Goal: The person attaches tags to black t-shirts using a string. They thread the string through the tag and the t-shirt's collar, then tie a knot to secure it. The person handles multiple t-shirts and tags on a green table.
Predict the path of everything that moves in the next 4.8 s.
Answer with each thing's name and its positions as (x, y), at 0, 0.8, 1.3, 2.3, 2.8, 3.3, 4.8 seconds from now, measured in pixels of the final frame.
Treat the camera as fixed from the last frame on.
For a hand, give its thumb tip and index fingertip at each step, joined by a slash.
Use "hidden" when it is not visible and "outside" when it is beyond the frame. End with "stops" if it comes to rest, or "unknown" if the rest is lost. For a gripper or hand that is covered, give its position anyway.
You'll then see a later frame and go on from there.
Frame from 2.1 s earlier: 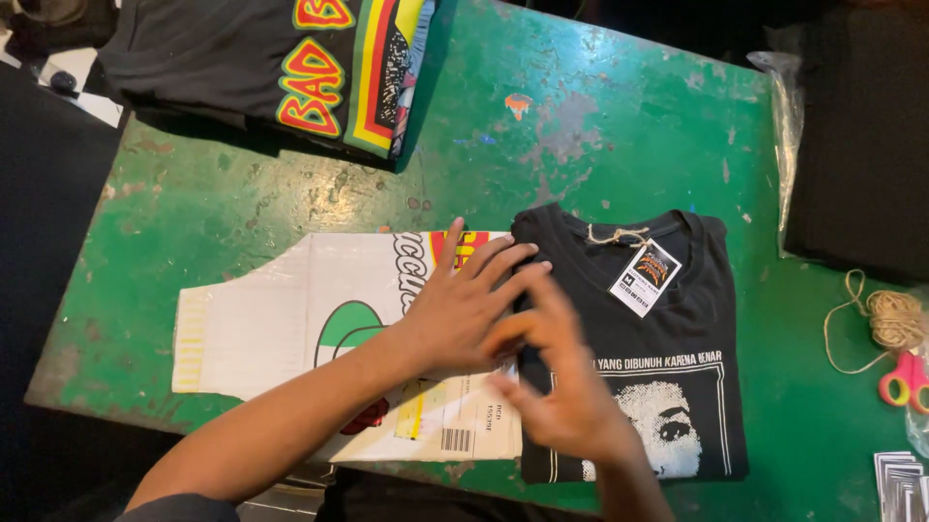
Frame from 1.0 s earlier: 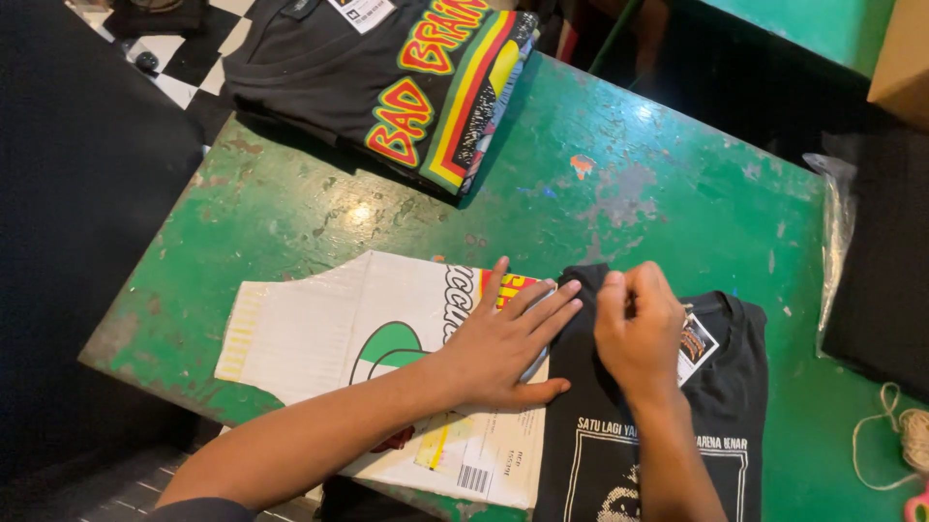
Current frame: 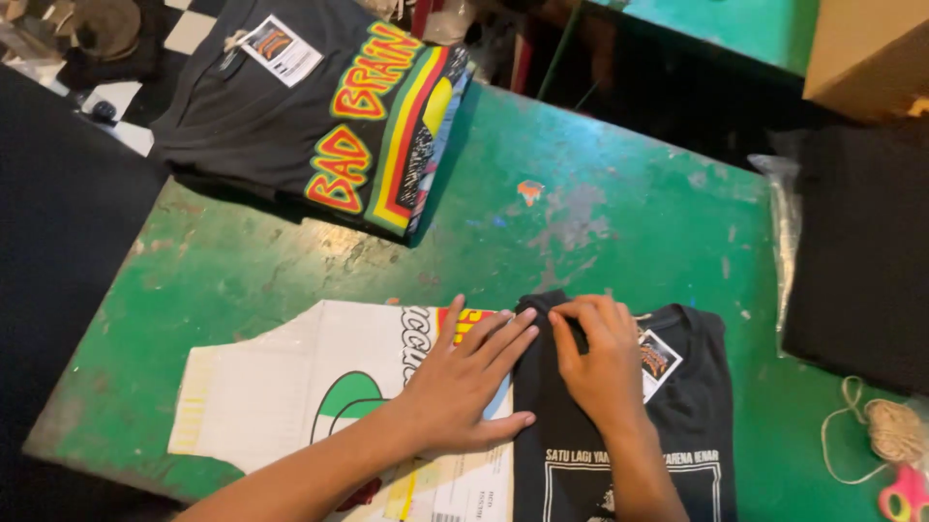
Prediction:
black t-shirt with white face print: (627, 432) (627, 432) (627, 432) (627, 432) (626, 431) (629, 441) (640, 393)
left hand: (530, 420)/(536, 330) (519, 418)/(534, 336) (529, 418)/(535, 333) (530, 407)/(534, 336) (550, 327)/(537, 276) (521, 337)/(522, 297) (617, 280)/(571, 261)
right hand: (556, 320)/(558, 315) (480, 384)/(461, 326) (603, 409)/(598, 378) (547, 370)/(550, 323) (715, 398)/(756, 367) (708, 395)/(727, 358) (728, 431)/(751, 435)

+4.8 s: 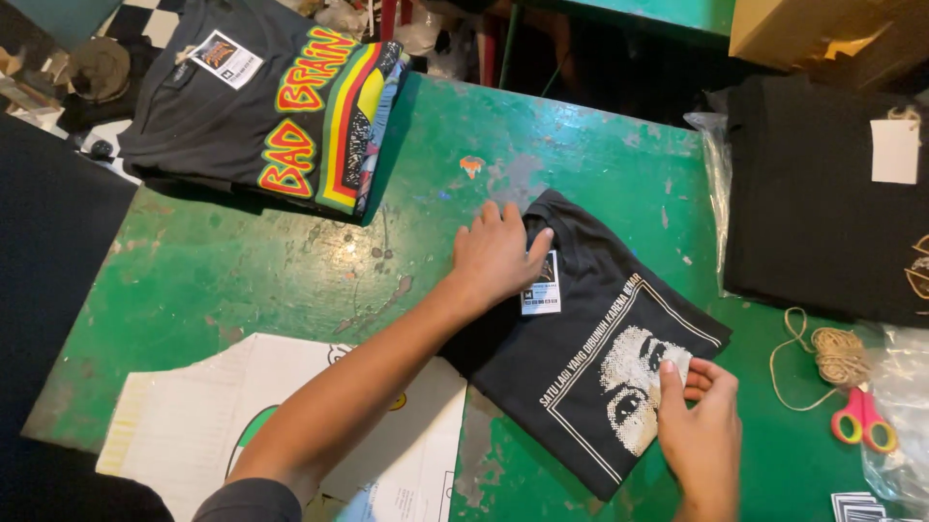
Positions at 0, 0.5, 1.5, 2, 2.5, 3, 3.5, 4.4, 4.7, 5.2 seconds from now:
black t-shirt with white face print: (584, 339) (580, 345) (543, 302) (275, 104) (276, 97) (267, 101) stops
left hand: (550, 234)/(511, 225) (539, 249)/(528, 231) (424, 293)/(464, 212) (146, 106)/outside (165, 91)/(181, 29) (215, 106)/(198, 55) (460, 337)/(469, 290) (685, 300)/(686, 294) (679, 290)/(683, 289) (680, 242)/(682, 248)
right hand: (667, 365)/(694, 369) (660, 381)/(716, 353) (622, 361)/(665, 285) (377, 140)/(397, 43) (351, 111)/(364, 69) (423, 175)/(421, 144) (512, 304)/(516, 261) (773, 290)/(794, 281) (783, 293)/(800, 279) (794, 295)/(780, 266)

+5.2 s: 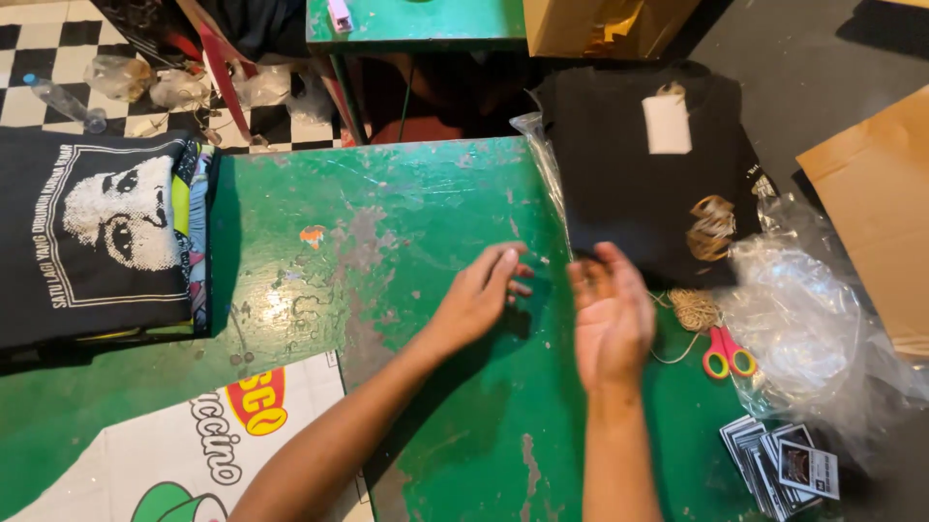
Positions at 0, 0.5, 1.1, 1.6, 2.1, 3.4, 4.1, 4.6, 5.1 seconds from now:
black t-shirt with round orange mountain logo: (650, 177) (549, 261) (406, 409) (395, 468) (402, 442) (406, 434) (407, 428) (412, 436) (420, 436)
white printed hang tag with twine: (666, 125) (556, 217) (411, 343) (420, 384) stops
left hand: (518, 257)/(529, 256) (467, 294)/(471, 259) (321, 486)/(295, 383) (331, 432)/(337, 392) (380, 352)/(385, 332) (350, 338)/(353, 302) (334, 338)/(342, 295) (357, 347)/(369, 321) (381, 395)/(406, 348)
right hand: (622, 277)/(607, 252) (582, 355)/(591, 322) (505, 513)/(497, 459) (511, 473)/(493, 439) (441, 325)/(419, 325) (424, 269)/(424, 285) (385, 317)/(388, 318) (450, 308)/(443, 291) (441, 379)/(438, 313)

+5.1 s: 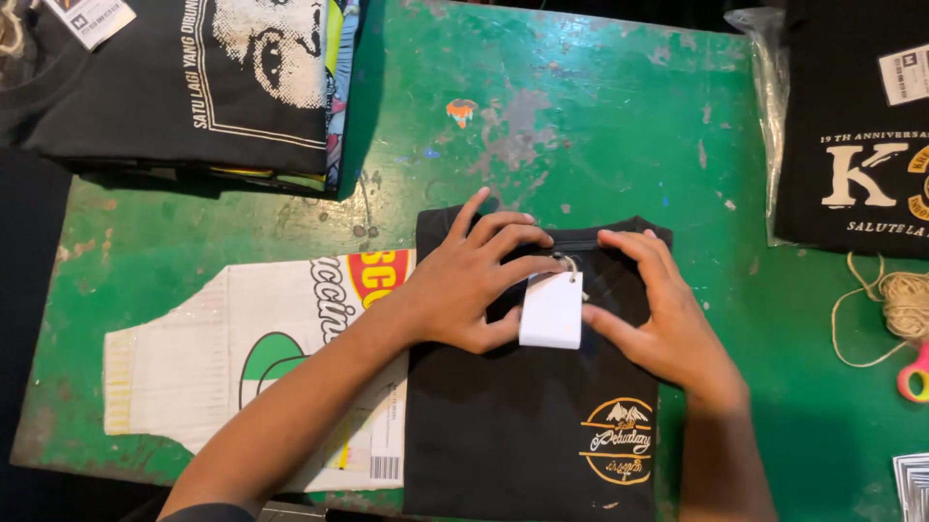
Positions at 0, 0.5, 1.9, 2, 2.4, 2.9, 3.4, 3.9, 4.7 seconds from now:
white printed hang tag with twine: (552, 309) (526, 240) (516, 220) (515, 219) (523, 231) (525, 228) (537, 225) stops
left hand: (519, 313)/(563, 268) (529, 256)/(526, 252) (518, 234)/(526, 234) (517, 233)/(526, 236) (523, 241)/(522, 245) (522, 241)/(512, 185) (551, 268)/(544, 243) (540, 261)/(540, 252) (541, 263)/(541, 257)
right hand: (585, 314)/(601, 238) (581, 274)/(595, 260) (580, 261)/(576, 236) (565, 267)/(571, 237) (558, 262)/(569, 245) (589, 254)/(589, 253) (563, 264)/(565, 255) (566, 264)/(569, 247) (558, 267)/(559, 262)

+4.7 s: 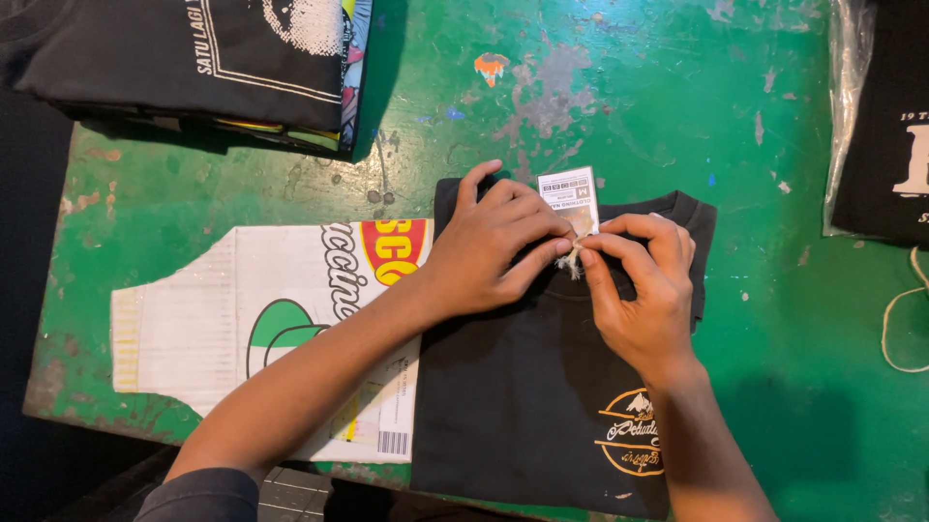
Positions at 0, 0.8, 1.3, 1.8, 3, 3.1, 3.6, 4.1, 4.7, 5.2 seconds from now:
left hand: (567, 244)/(567, 236) (569, 247)/(565, 241) (569, 249)/(567, 240) (574, 254)/(566, 248) (573, 255)/(563, 251) (574, 255)/(564, 251) (575, 259)/(563, 255) (577, 260)/(566, 256) (575, 259)/(577, 251) (565, 258)/(556, 251)
right hand: (584, 248)/(586, 243) (579, 254)/(588, 250) (584, 254)/(590, 247) (587, 255)/(587, 254) (589, 260)/(592, 258) (590, 259)/(590, 259) (589, 266)/(590, 268) (591, 270)/(593, 274) (588, 266)/(593, 267) (572, 267)/(580, 247)

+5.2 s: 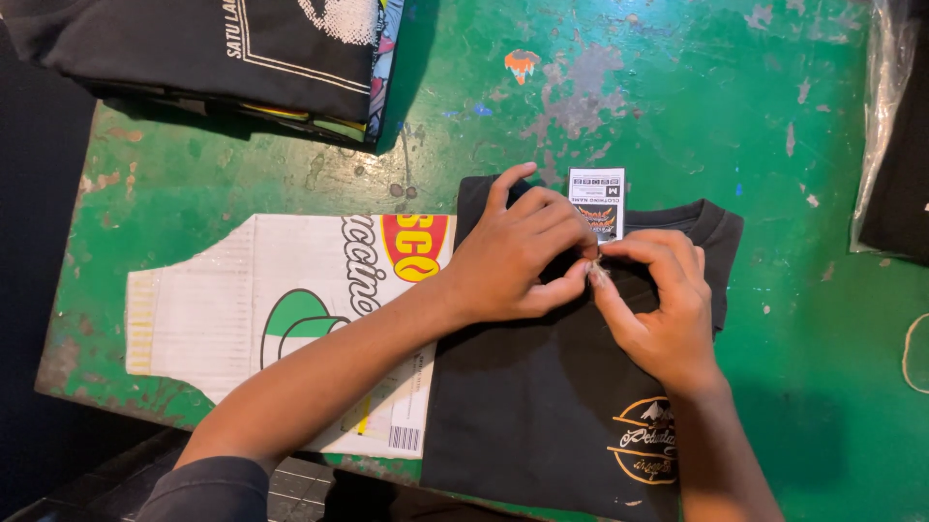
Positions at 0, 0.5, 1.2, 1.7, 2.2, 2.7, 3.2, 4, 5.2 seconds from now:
right hand: (596, 271)/(605, 251) (602, 264)/(601, 254) (611, 257)/(612, 252) (612, 255)/(611, 252) (613, 257)/(616, 246) (605, 258)/(607, 255) (611, 269)/(616, 269) (605, 278)/(611, 279) (616, 265)/(619, 266)

